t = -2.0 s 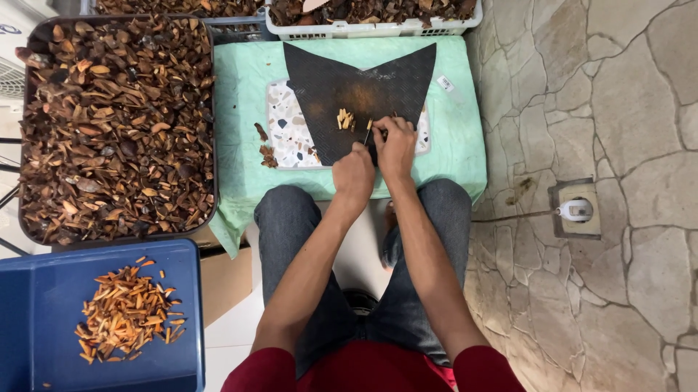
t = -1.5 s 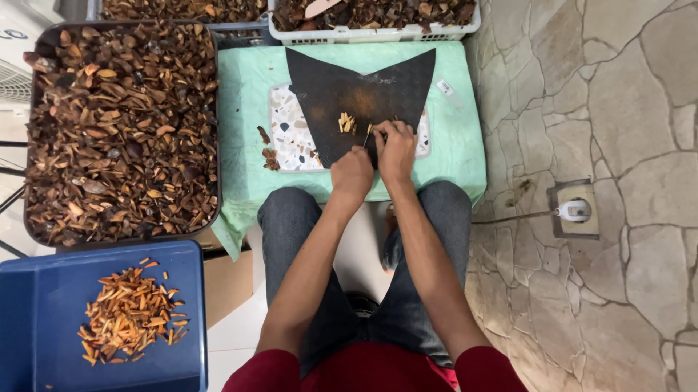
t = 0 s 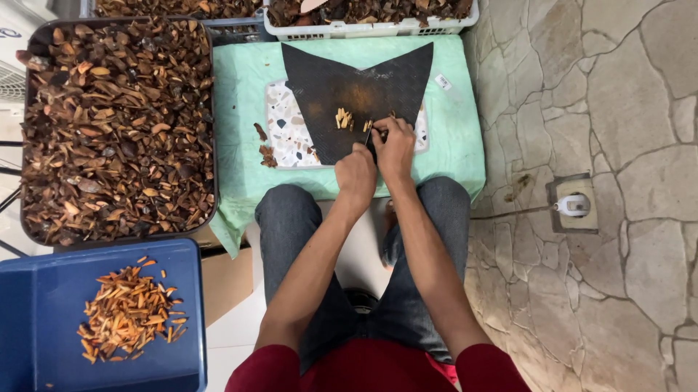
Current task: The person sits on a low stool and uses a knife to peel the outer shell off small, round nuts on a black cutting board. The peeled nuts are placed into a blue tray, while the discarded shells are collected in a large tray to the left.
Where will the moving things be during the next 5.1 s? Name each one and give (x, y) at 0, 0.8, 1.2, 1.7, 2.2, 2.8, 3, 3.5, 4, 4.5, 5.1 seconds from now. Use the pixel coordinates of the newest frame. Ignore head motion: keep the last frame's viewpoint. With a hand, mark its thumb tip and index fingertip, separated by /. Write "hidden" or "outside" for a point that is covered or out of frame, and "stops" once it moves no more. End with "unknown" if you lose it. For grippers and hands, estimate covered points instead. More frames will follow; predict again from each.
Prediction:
green-handled paring knife: (365, 146) (360, 148) (351, 148) (356, 147) (355, 145) (353, 147) (353, 146) (357, 145) (360, 146) stops
small brown nut piece: hidden hidden (393, 117) (393, 117) (386, 117) (370, 124) stops
left hand: (363, 161)/(357, 151) (366, 152)/(357, 162) (355, 150)/(348, 161) (362, 149)/(353, 161) (361, 148)/(352, 159) (360, 148)/(350, 159) (360, 148)/(349, 159) (363, 146)/(353, 159) stops
right hand: (374, 131)/(376, 126) (377, 126)/(377, 123) (401, 118)/(401, 112) (398, 132)/(408, 123) (383, 122)/(384, 116) (373, 125)/(371, 121) (375, 128)/(372, 119) (370, 127)/(374, 119) (368, 123)/(375, 125) stops

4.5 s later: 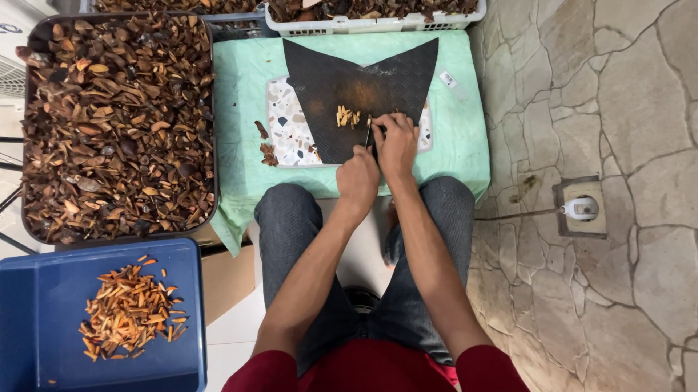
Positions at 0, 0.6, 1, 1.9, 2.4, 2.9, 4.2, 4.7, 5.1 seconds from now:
small brown nut piece: hidden hidden hidden hidden (396, 116) (391, 115) (371, 120) stops
right hand: (371, 123)/(376, 123) (370, 120)/(380, 125) (370, 126)/(376, 122) (374, 125)/(377, 121) (409, 123)/(415, 110) (391, 115)/(397, 115) (371, 127)/(374, 118) (372, 127)/(374, 121) (372, 125)/(376, 125)

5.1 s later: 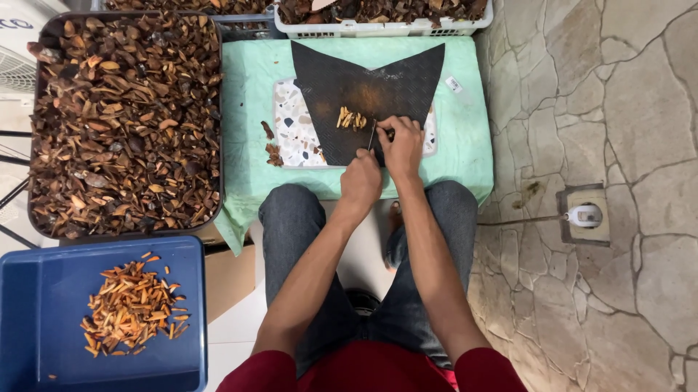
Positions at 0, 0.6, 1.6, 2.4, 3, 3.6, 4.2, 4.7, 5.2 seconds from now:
small brown nut piece: (376, 123) (376, 123) (390, 118) (377, 129) (376, 120) (371, 121) hidden hidden hidden
small brown nut piece: (409, 122) (409, 122) (409, 122) (409, 122) (409, 122) (409, 122) (409, 122) (405, 124) (382, 117)
right hand: (378, 127)/(382, 128) (378, 128)/(382, 126) (391, 122)/(392, 117) (384, 132)/(382, 126) (377, 125)/(383, 124) (393, 121)/(391, 116) (413, 120)/(413, 114) (405, 130)/(411, 126) (381, 127)/(386, 120)

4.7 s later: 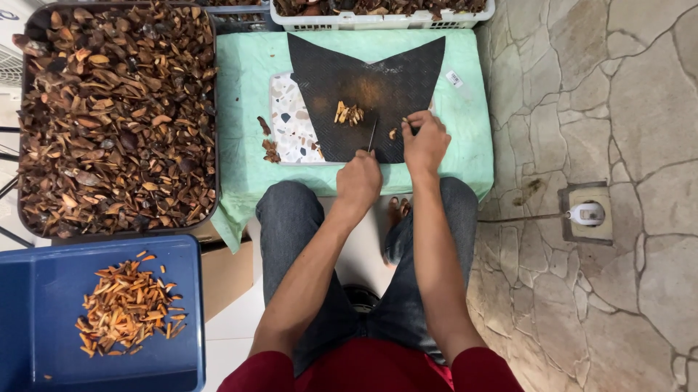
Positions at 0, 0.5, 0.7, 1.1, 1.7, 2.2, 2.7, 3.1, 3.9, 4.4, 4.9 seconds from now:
small brown nut piece: (405, 120) (381, 113) (379, 112) (379, 113) (380, 113) (380, 114) (374, 117) hidden hidden hidden hidden
small tan nut piece: (393, 134) hidden hidden hidden hidden hidden hidden (391, 134) (378, 119) (377, 115) (376, 113)
left hand: (374, 154)/(366, 166) (369, 150)/(362, 162) (368, 150)/(361, 161) (375, 145)/(367, 157) (377, 142)/(369, 156) (378, 145)/(368, 150) (367, 146)/(359, 158) (370, 149)/(362, 160) (368, 148)/(360, 160) (372, 147)/(364, 159) (375, 143)/(367, 155)
right hand: (404, 126)/(411, 121) (380, 123)/(385, 116) (380, 124)/(382, 116) (384, 120)/(386, 116) (383, 120)/(385, 118) (383, 118)/(386, 118) (378, 121)/(380, 120) (395, 128)/(398, 124) (387, 119)/(388, 120) (378, 127)/(382, 124) (380, 121)/(382, 112)

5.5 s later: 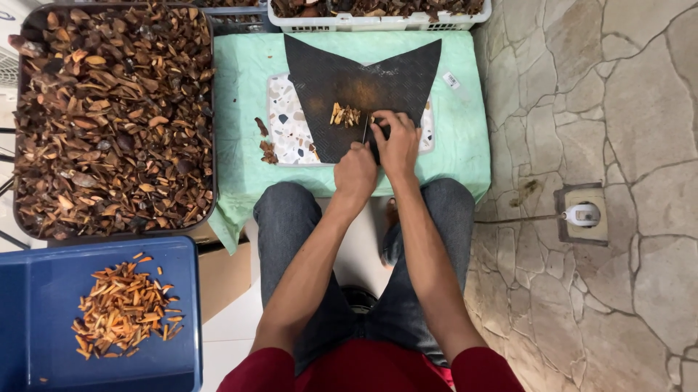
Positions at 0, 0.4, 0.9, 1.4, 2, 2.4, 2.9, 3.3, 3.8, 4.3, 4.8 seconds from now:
green-handled paring knife: (364, 142) (364, 142) (367, 144) (369, 143) (363, 144) (360, 145) (366, 146) (353, 138) (284, 118) (289, 122) (296, 136)
left hand: (369, 145)/(361, 157) (370, 146)/(362, 157) (371, 149)/(363, 160) (372, 151)/(364, 160) (369, 145)/(361, 159) (364, 149)/(357, 162) (370, 151)/(362, 162) (359, 140)/(349, 152) (299, 138)/(286, 127) (302, 136)/(287, 123) (364, 123)/(347, 96)
right hand: (372, 124)/(374, 117) (373, 128)/(377, 121) (374, 125)/(375, 120) (374, 124)/(375, 121) (373, 125)/(376, 121) (375, 125)/(378, 120) (399, 117)/(395, 112) (388, 118)/(384, 112) (359, 132)/(354, 121) (364, 129)/(357, 119) (380, 122)/(370, 108)

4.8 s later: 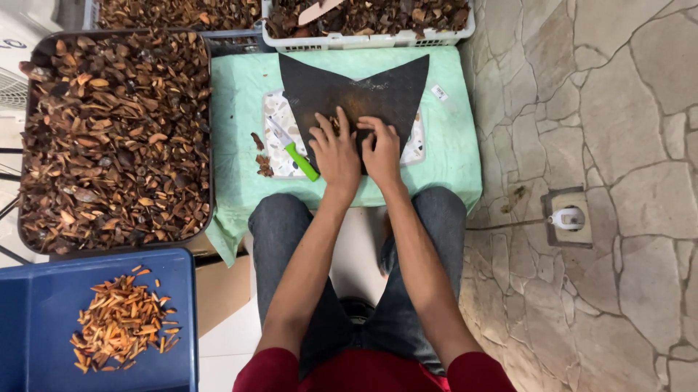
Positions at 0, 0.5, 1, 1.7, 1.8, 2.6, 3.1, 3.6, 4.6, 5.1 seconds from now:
bunch of sliced nut slivers: (338, 125) (342, 126) (330, 126) (103, 339) hidden hidden hidden hidden hidden hidden
few thin nut slivers: hidden hidden hidden (333, 138) (333, 138) (333, 138) (340, 129) (344, 130) (131, 313) hidden
left hand: (356, 135)/(338, 110) (353, 131)/(343, 117) (330, 132)/(331, 117) (84, 334)/(70, 318) (83, 344)/(61, 331) (322, 174)/(310, 163) (336, 134)/(326, 130) (343, 126)/(336, 128) (143, 313)/(136, 309) (57, 361)/(57, 375)
right hand: (370, 133)/(359, 120) (360, 144)/(351, 123) (339, 135)/(328, 111) (121, 348)/(88, 332) (124, 338)/(111, 333) (353, 145)/(353, 127) (354, 148)/(347, 125) (363, 145)/(358, 121) (165, 313)/(134, 307) (133, 360)/(150, 352)

